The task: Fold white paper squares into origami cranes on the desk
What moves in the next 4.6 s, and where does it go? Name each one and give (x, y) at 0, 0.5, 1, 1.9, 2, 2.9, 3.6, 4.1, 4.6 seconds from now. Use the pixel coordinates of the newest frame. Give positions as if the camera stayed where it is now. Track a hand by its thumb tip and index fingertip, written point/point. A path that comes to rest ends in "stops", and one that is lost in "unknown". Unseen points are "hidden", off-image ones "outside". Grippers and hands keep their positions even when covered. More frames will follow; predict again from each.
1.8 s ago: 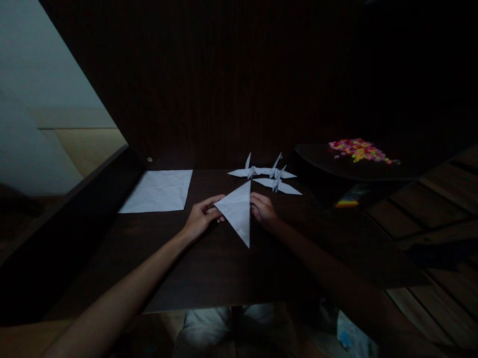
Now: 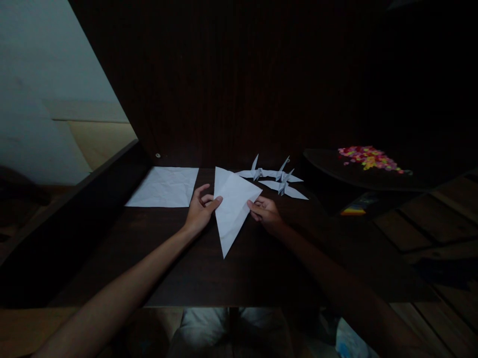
partly folded white origami paper: (232, 203) (237, 207) (237, 206) (230, 196) (231, 196) (232, 198) (234, 211) (237, 205) (245, 199)
left hand: (223, 198)/(211, 186) (231, 209)/(225, 203) (236, 223)/(233, 200) (215, 194)/(214, 194) (216, 193)/(216, 196) (213, 188)/(212, 195) (215, 192)/(214, 189) (205, 193)/(203, 177) (206, 190)/(208, 183)
right hand: (247, 202)/(246, 204) (247, 202)/(246, 203) (242, 207)/(248, 210) (252, 200)/(256, 204) (252, 199)/(255, 201) (281, 184)/(258, 186) (258, 198)/(260, 181) (266, 196)/(263, 194) (265, 193)/(265, 189)

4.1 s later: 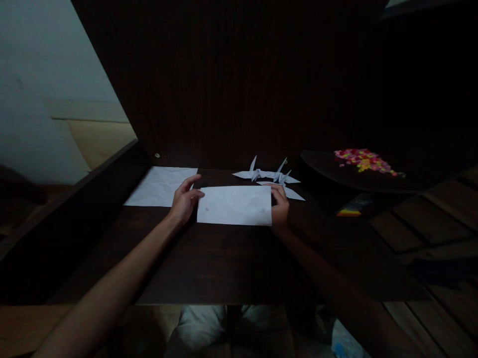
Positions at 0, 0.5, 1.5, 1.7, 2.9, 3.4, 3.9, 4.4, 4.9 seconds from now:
partly folded white origami paper: (235, 205) (243, 199) (240, 212) (241, 213) (231, 203) (229, 204) (228, 205) (228, 205) (231, 203)
left hand: (203, 193)/(202, 177) (205, 190)/(206, 183) (228, 217)/(225, 211) (233, 228)/(230, 208) (218, 209)/(211, 186) (217, 206)/(207, 185) (217, 207)/(208, 189) stops
right hand: (264, 196)/(260, 194) (263, 193)/(262, 190) (251, 204)/(256, 191) (249, 202)/(254, 194) (246, 208)/(249, 193) (244, 214)/(243, 203) (244, 214)/(242, 201) (245, 214)/(242, 197) (245, 207)/(244, 201)

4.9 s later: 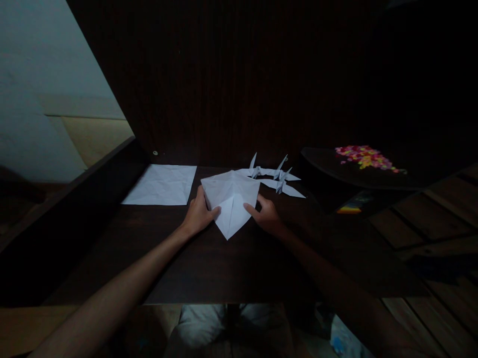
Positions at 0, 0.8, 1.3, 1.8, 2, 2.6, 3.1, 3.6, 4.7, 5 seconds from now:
partly folded white origami paper: (231, 201) (231, 201) (234, 201) (246, 208) (243, 207) (235, 208) (225, 208) (219, 209) (219, 213) (223, 215)
left hand: (219, 207)/(210, 188) (221, 210)/(212, 187) (223, 212)/(216, 188) (230, 221)/(225, 187) (229, 221)/(224, 187) (220, 208)/(211, 180) (217, 202)/(202, 174) (218, 203)/(200, 174) (214, 200)/(202, 174) (215, 200)/(205, 176)
right hand: (246, 205)/(244, 199) (244, 205)/(243, 198) (244, 207)/(244, 195) (246, 204)/(250, 204) (247, 205)/(250, 206) (245, 207)/(244, 206) (241, 214)/(234, 203) (234, 226)/(229, 205) (232, 233)/(227, 214) (234, 226)/(231, 215)

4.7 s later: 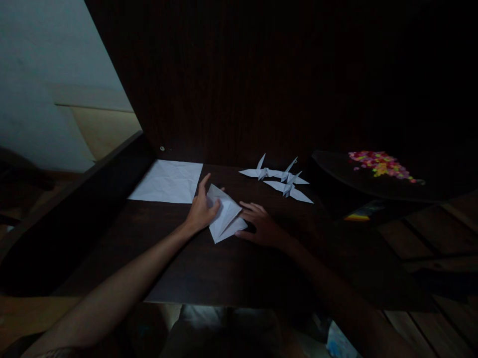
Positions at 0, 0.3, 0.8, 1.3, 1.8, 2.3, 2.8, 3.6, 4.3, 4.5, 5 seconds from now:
partly folded white origami paper: (225, 214) (228, 217) (232, 216) stops
left hand: (220, 200)/(209, 174) (221, 201)/(213, 175) (220, 210)/(225, 184) (221, 220)/(234, 202) (231, 227)/(238, 207) (233, 238)/(240, 204) (232, 220)/(236, 197) (227, 228)/(238, 201) (223, 225)/(233, 193) (222, 224)/(232, 193) (224, 215)/(227, 190)
right hand: (237, 235)/(233, 216) (239, 228)/(236, 216) (242, 224)/(241, 200) (247, 222)/(238, 208) (246, 224)/(237, 210) (244, 223)/(236, 210) (247, 216)/(242, 203) (252, 222)/(243, 205) (248, 220)/(242, 205) (249, 220)/(242, 205) (251, 218)/(244, 202)

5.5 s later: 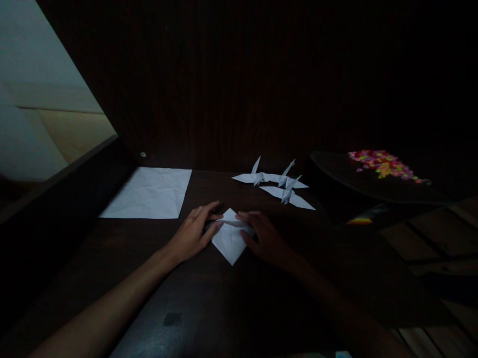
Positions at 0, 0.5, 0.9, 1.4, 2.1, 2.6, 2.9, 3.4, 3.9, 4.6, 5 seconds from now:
left hand: (218, 225)/(219, 203) (217, 221)/(217, 202) (218, 226)/(218, 202) (212, 230)/(216, 200) (207, 220)/(216, 200) (210, 221)/(217, 200) (210, 222)/(217, 200) (213, 225)/(217, 200) (215, 225)/(218, 201) (217, 223)/(221, 223) (218, 225)/(223, 223)
right hand: (243, 234)/(237, 217) (244, 235)/(238, 219) (242, 237)/(231, 227) (242, 235)/(233, 220) (241, 235)/(233, 221) (241, 236)/(232, 219) stops

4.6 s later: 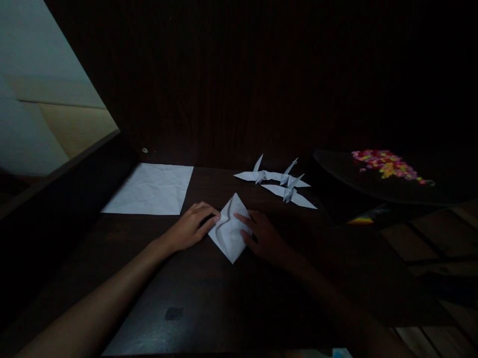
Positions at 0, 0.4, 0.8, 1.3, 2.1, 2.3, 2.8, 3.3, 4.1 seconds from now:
left hand: (218, 220)/(223, 220) (219, 221)/(224, 220) (220, 225)/(227, 224) (228, 237)/(229, 222) (230, 238)/(230, 212) (230, 239)/(233, 213) (226, 231)/(229, 223) (217, 219)/(218, 215) (219, 221)/(221, 223)
right hand: (242, 233)/(234, 215) (243, 233)/(233, 214) (242, 233)/(234, 216) (242, 233)/(234, 216) (242, 233)/(234, 215) (242, 233)/(234, 214) (242, 233)/(233, 216) (242, 235)/(233, 226) (245, 231)/(237, 231)

